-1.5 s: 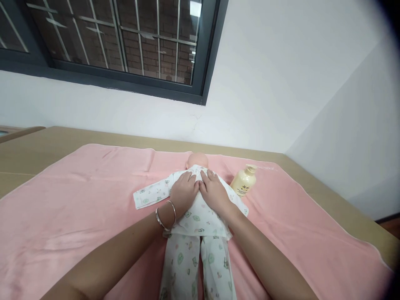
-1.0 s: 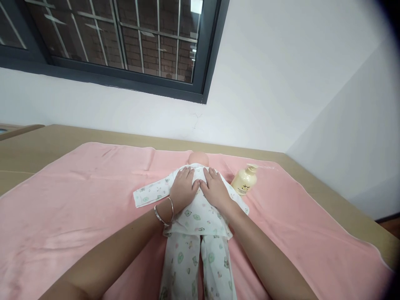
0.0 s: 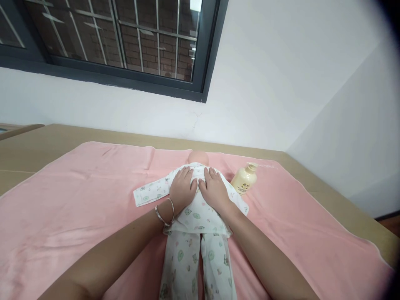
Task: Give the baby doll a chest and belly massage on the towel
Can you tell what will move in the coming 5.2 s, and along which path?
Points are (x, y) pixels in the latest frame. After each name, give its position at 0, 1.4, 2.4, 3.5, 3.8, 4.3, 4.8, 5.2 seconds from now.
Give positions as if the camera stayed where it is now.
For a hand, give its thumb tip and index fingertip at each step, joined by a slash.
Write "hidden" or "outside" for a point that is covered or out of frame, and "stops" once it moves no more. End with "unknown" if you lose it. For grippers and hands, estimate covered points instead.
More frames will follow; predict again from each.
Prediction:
left hand: (195, 179)/(195, 170) (195, 179)/(194, 169) (196, 179)/(197, 172) (196, 181)/(198, 179) (195, 179)/(194, 169) stops

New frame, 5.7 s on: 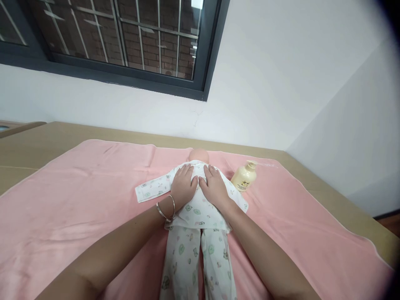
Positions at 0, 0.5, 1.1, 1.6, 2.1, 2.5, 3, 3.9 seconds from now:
left hand: (195, 176)/(195, 167) (195, 176)/(194, 167) (195, 176)/(194, 167) (195, 176)/(194, 167) (196, 176)/(198, 168) (197, 178)/(198, 179) (195, 177)/(197, 170) (196, 177)/(197, 170)

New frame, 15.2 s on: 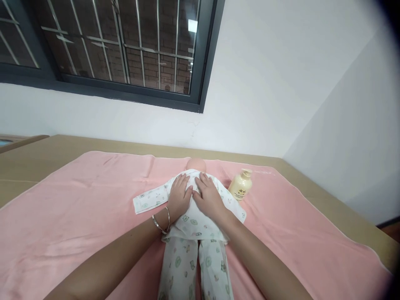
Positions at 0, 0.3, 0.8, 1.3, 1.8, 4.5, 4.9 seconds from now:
left hand: (189, 186)/(190, 177) (188, 185)/(191, 177) (224, 178)/(228, 171) (228, 165)/(233, 166) (211, 180)/(218, 183) (210, 184)/(231, 196) (202, 179)/(220, 193)
right hand: (195, 189)/(195, 177) (194, 191)/(194, 178) (248, 171)/(242, 161) (248, 175)/(239, 170) (244, 177)/(237, 171) (193, 252)/(200, 193) (187, 247)/(190, 194)

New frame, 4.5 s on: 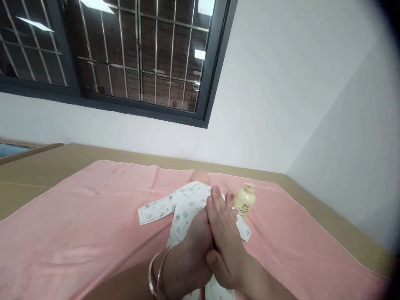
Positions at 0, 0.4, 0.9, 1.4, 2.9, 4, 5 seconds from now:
left hand: (218, 194)/(238, 208) (211, 190)/(227, 205) (192, 179)/(196, 177) (194, 190)/(198, 187) (193, 193)/(197, 187) (195, 193)/(198, 187) (199, 196)/(200, 188)
right hand: (205, 258)/(211, 202) (198, 253)/(202, 202) (197, 202)/(202, 184) (202, 196)/(204, 186) (202, 195)/(207, 185) unknown

